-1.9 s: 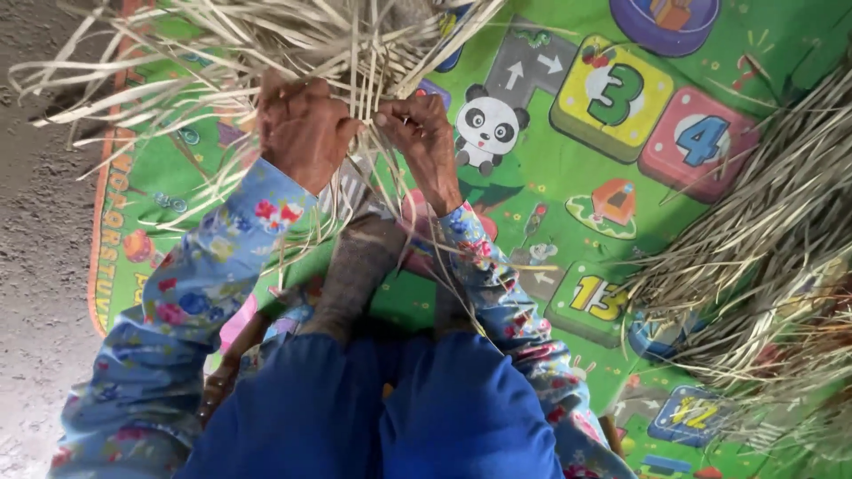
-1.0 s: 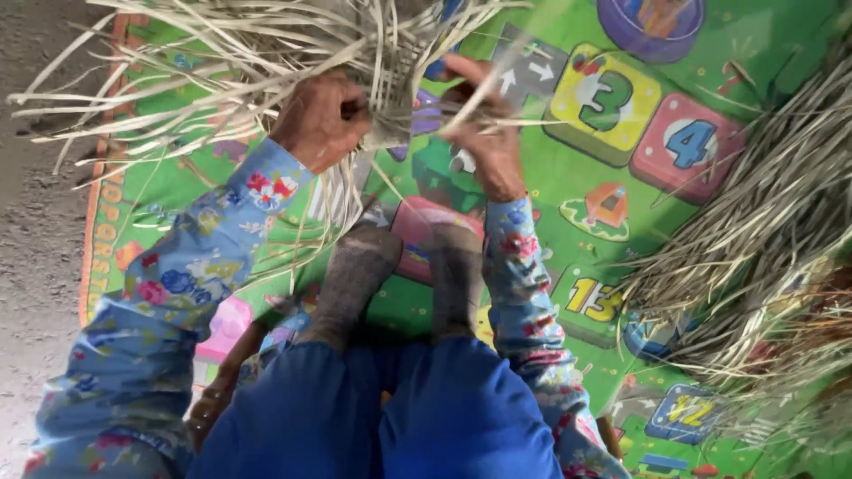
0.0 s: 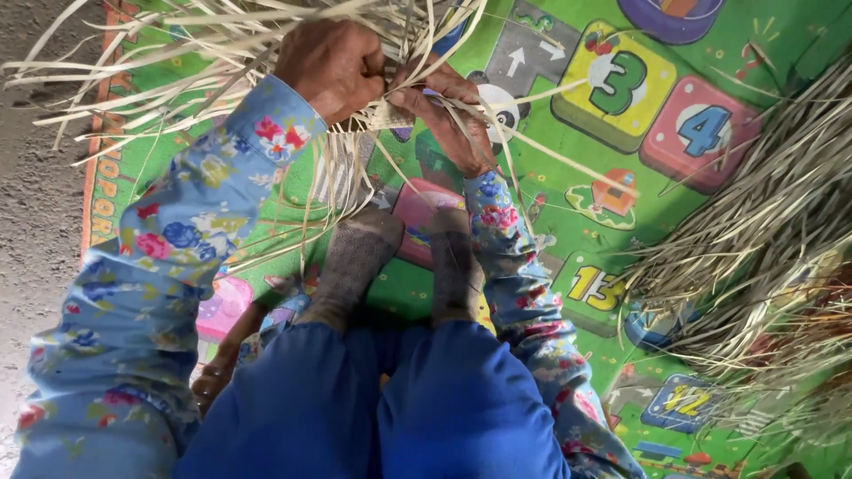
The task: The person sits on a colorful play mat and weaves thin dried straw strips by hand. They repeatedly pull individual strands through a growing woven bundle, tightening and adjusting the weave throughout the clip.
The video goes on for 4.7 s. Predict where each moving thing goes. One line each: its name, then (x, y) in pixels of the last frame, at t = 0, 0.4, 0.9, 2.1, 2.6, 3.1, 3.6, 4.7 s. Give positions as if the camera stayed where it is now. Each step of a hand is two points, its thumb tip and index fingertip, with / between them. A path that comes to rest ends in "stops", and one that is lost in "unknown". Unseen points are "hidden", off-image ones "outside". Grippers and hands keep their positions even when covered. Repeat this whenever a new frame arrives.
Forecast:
partly woven straw basket: (366, 47) (362, 47) (360, 50) (358, 59) (364, 59) (358, 60) stops
left hand: (379, 79)/(375, 75) (381, 88)/(373, 93) (379, 100)/(368, 110) (377, 110)/(368, 123) (381, 104)/(371, 125) (387, 102)/(370, 117) (386, 97)/(365, 115) (395, 109)/(385, 100)
right hand: (395, 94)/(395, 91) (395, 94)/(392, 86) (390, 104)/(403, 89) (390, 123)/(394, 116) (402, 101)/(403, 95) (399, 132)/(398, 101) (432, 141)/(404, 113) (405, 106)/(404, 97)

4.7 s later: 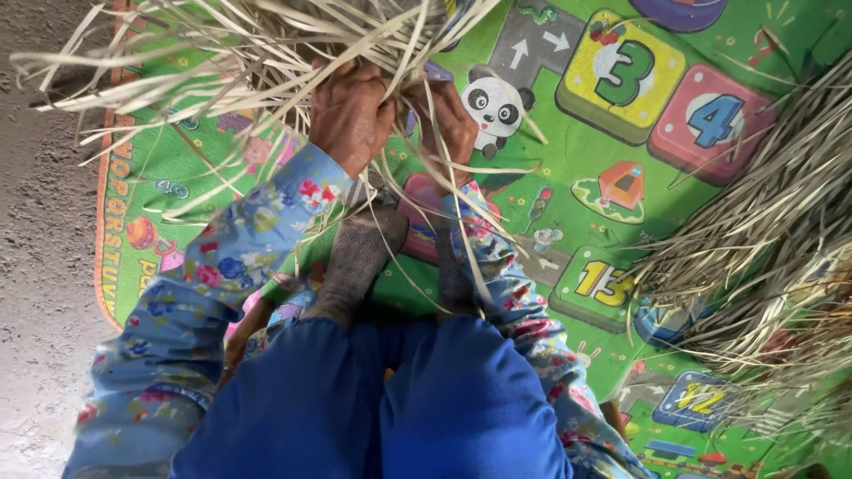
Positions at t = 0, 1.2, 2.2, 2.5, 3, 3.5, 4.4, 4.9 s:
partly woven straw basket: (357, 56) (353, 57) (344, 47) (340, 41) (347, 45) (341, 45) stops
left hand: (399, 104)/(389, 94) (387, 101)/(366, 61) (377, 88)/(351, 64) (375, 82)/(349, 97) (359, 98)/(349, 97) (355, 54)/(334, 89) (347, 73)/(311, 96) (325, 88)/(321, 106)
right hand: (408, 99)/(408, 90) (412, 102)/(403, 89) (414, 118)/(408, 81) (407, 108)/(402, 93) (383, 102)/(373, 101) (388, 74)/(380, 63) (374, 87)/(367, 81) (354, 117)/(366, 91)

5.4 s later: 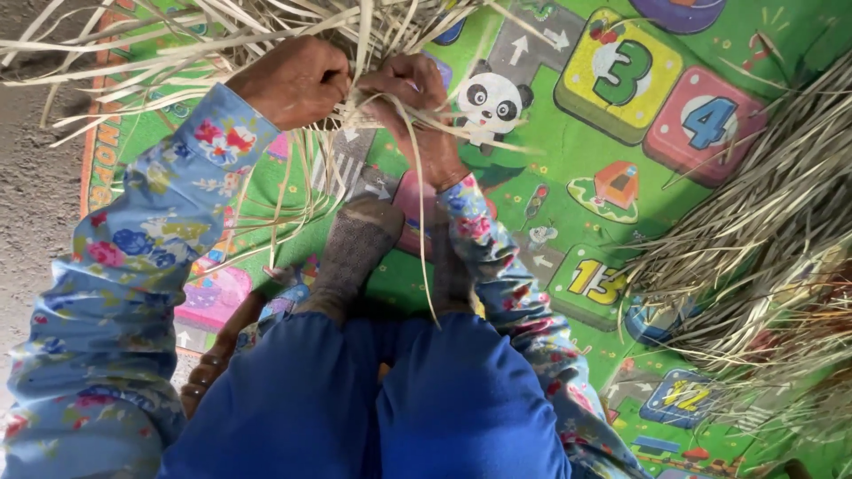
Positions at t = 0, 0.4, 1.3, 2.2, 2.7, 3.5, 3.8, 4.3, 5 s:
left hand: (341, 82)/(334, 105) (352, 105)/(343, 112) (368, 88)/(355, 107) (383, 92)/(352, 109) (372, 95)/(367, 98) (392, 90)/(373, 109) (388, 88)/(376, 91) (378, 86)/(365, 100) (391, 88)/(359, 97)
right hand: (366, 99)/(373, 81) (367, 90)/(372, 82) (381, 91)/(389, 73) (393, 111)/(388, 105) (417, 94)/(411, 85) (435, 97)/(435, 75) (421, 127)/(418, 98) (363, 132)/(380, 91) (395, 117)/(391, 89)

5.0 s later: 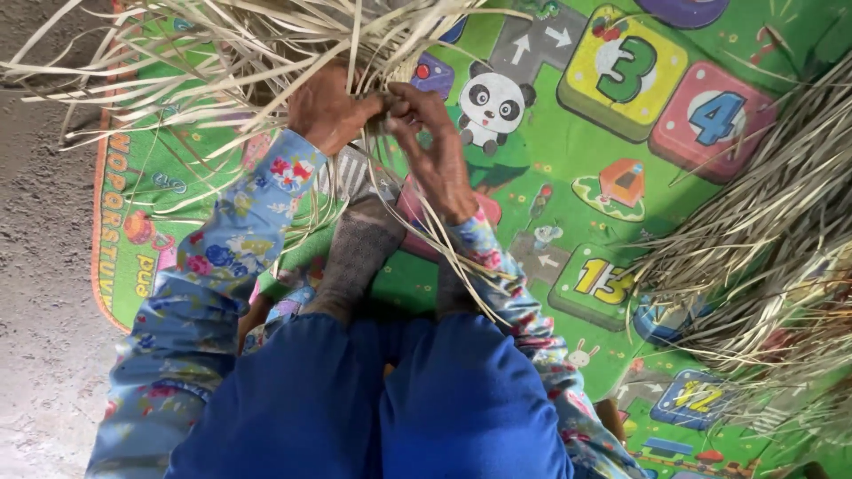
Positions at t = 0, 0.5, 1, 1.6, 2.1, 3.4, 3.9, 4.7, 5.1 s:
left hand: (389, 88)/(359, 98) (388, 89)/(384, 85) (391, 101)/(378, 78) (400, 72)/(384, 66) (387, 76)/(386, 62) (387, 60)/(381, 71) (351, 92)/(317, 104) (347, 80)/(342, 92) (353, 80)/(353, 94)
right hand: (392, 116)/(389, 89) (394, 101)/(388, 70) (396, 113)/(401, 97) (512, 84)/(504, 86) (410, 84)/(404, 62) (402, 89)/(396, 82) (394, 102)/(381, 86) (421, 106)/(423, 57) (368, 84)/(366, 74)

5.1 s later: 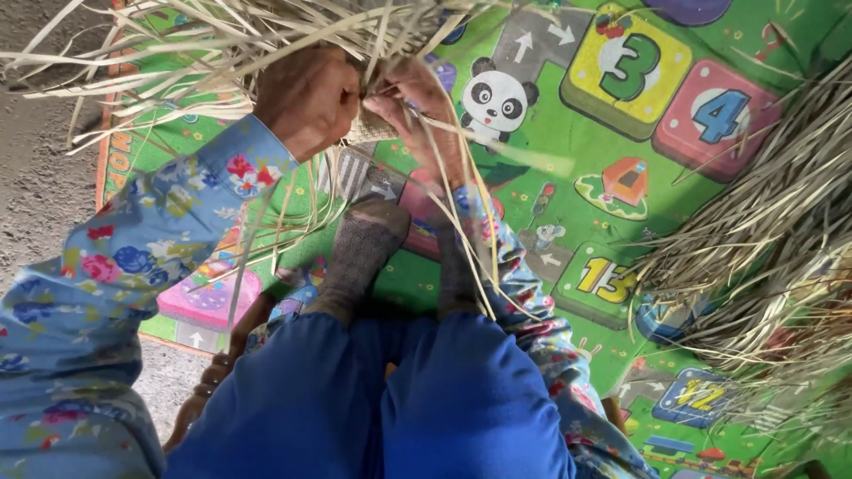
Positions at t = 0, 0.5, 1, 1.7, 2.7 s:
left hand: (350, 89)/(350, 102) (343, 102)/(350, 115) (360, 102)/(343, 114) (360, 104)/(345, 131) (374, 110)/(350, 132)
right hand: (365, 94)/(364, 83) (370, 102)/(369, 101) (365, 103)/(363, 96) (367, 128)/(362, 119) (379, 101)/(376, 99)

